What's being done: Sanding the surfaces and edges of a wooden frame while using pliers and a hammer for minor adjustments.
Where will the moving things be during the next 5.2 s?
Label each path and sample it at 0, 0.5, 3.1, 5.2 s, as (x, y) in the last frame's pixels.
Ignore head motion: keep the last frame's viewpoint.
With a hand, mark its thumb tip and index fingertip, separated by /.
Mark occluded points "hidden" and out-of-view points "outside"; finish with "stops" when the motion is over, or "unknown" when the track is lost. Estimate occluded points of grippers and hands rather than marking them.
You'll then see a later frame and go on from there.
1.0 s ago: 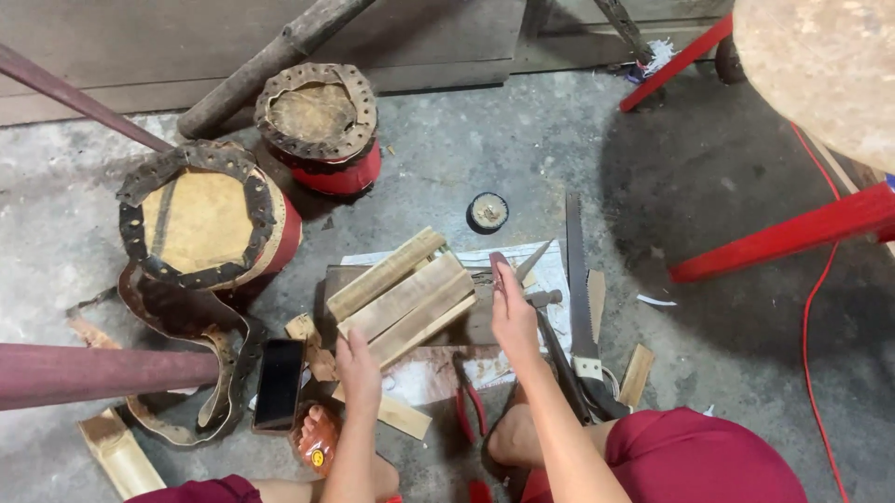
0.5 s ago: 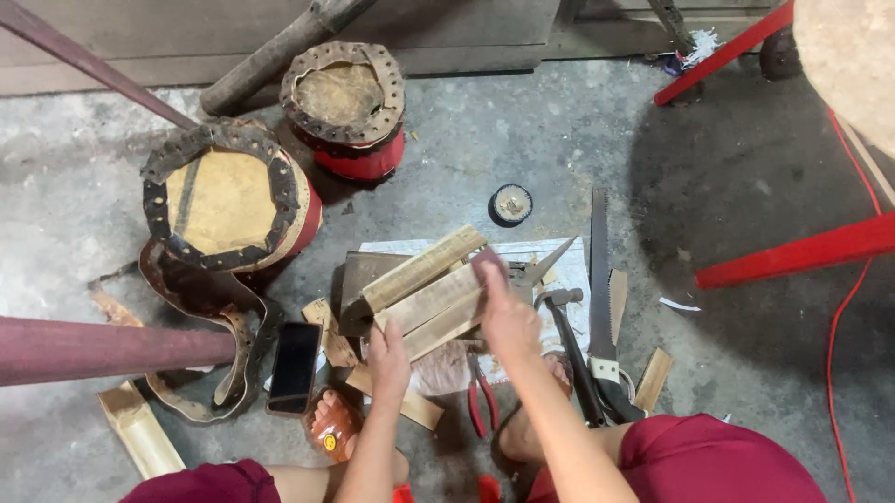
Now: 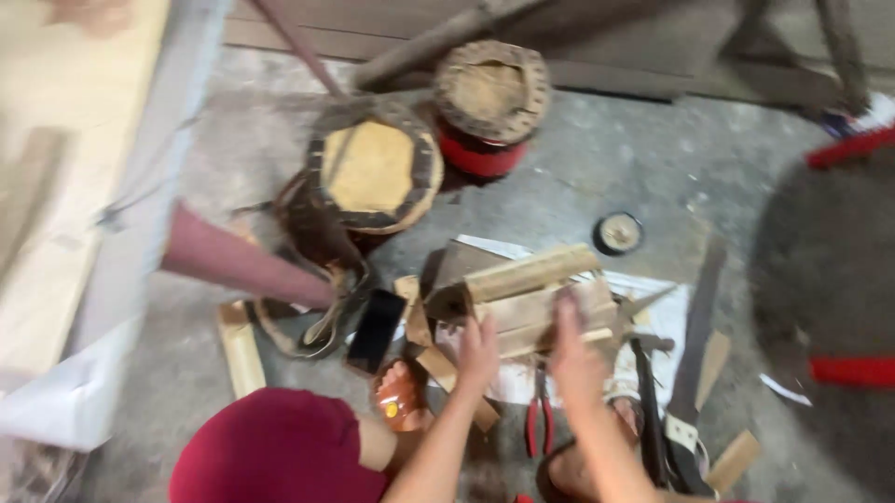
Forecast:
wooden slat frame: (531, 303) (535, 306) (460, 290) (460, 290)
dark red sandpaper piece: (566, 300) (622, 326) (561, 230) (561, 230)
green bamboo tube: hidden hidden (375, 360) (762, 380)
claw hammer with black handle: (649, 394) (649, 394) (649, 394) outside
left hand: (492, 317)/(476, 318) (492, 315)/(468, 308) (388, 338)/(409, 312) (762, 397)/(769, 356)
right hand: (564, 346)/(563, 304) (618, 360)/(624, 324) outside outside

